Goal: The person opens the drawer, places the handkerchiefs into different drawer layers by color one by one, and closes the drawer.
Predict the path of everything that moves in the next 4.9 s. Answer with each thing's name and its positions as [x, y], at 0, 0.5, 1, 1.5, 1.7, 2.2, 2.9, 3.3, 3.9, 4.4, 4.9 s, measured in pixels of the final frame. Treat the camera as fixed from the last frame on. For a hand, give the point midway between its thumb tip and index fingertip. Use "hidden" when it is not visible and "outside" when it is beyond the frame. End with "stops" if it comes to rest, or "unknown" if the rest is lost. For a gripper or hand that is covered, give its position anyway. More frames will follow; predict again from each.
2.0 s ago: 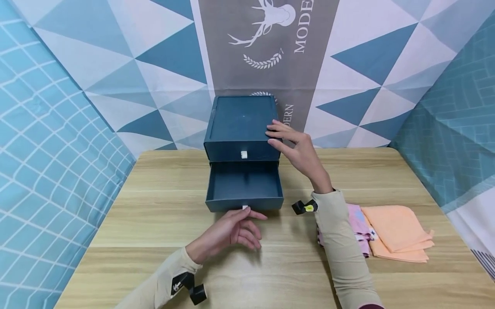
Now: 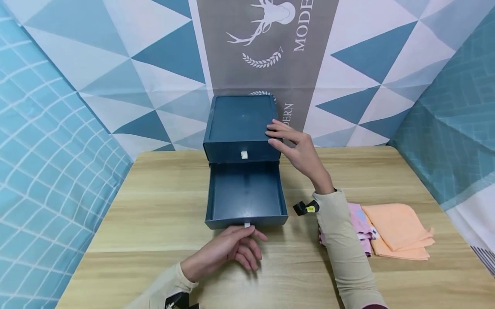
pink handkerchief with striped edging: [361, 225] [361, 225] [361, 225] [361, 225] [361, 225] [361, 225] [343, 229] [343, 228] [341, 223] [340, 219] [343, 217]
right hand: [266, 137] [267, 136] [293, 156] [320, 176] [330, 182] [352, 183] [342, 208] [343, 207] [344, 204] [346, 203] [348, 202]

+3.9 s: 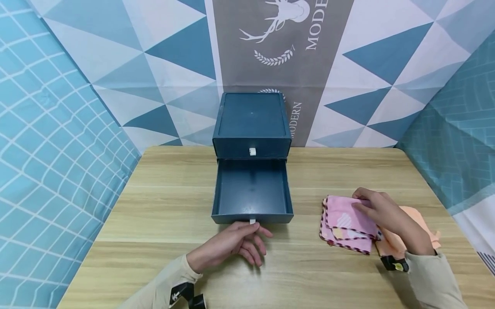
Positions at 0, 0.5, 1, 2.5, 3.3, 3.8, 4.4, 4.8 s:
pink handkerchief with striped edging: [348, 223] [348, 219] [352, 217] [345, 196] [321, 185] [293, 179] [264, 181] [256, 189]
right hand: [351, 205] [353, 204] [356, 202] [357, 190] [334, 179] [302, 169] [272, 173] [262, 181]

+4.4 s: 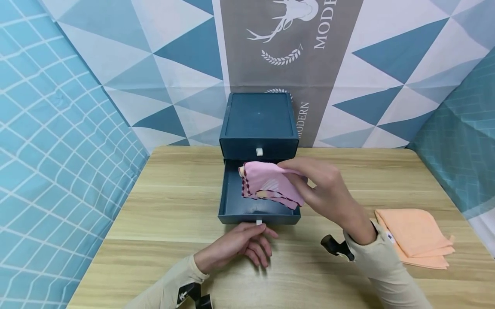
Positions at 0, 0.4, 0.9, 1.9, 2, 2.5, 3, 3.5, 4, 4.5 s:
pink handkerchief with striped edging: [271, 183] [260, 189] [261, 188] [260, 192] [260, 191] [261, 190] [265, 188] stops
right hand: [279, 174] [269, 182] [265, 178] [260, 180] [261, 179] [263, 179] [262, 176] [281, 136] stops

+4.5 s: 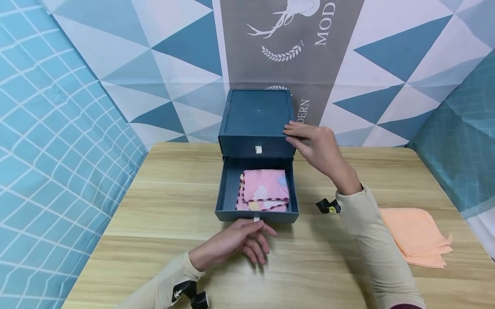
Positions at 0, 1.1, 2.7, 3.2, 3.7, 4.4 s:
dark blue drawer with white pull tab: [257, 215] [257, 212] [258, 194] [258, 185] [258, 178] [257, 165]
left hand: [267, 232] [267, 229] [268, 207] [267, 198] [267, 190] [266, 172]

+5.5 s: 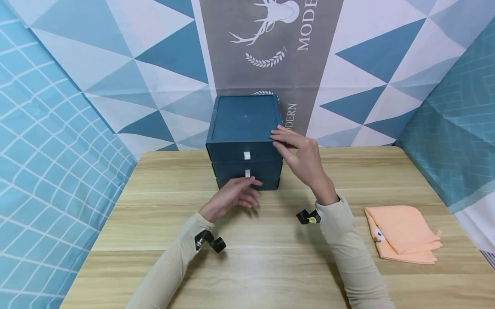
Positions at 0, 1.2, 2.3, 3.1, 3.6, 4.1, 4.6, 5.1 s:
dark blue drawer with white pull tab: [265, 185] [265, 185] [256, 180] [257, 186] [255, 192] [251, 197] [250, 201] [247, 208]
left hand: [254, 182] [250, 196] [253, 194] [253, 201] [253, 206] [253, 210] [253, 217] [253, 224]

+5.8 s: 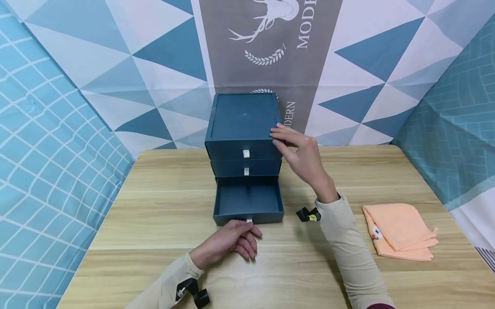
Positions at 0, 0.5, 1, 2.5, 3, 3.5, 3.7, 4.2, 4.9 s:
dark blue drawer with white pull tab: [248, 217] [249, 222] [249, 225] stops
left hand: [253, 233] [253, 240] [253, 244] stops
right hand: [268, 138] [268, 138] [268, 138] [267, 141] [287, 156] [309, 178] [321, 184] [351, 197] [372, 197]

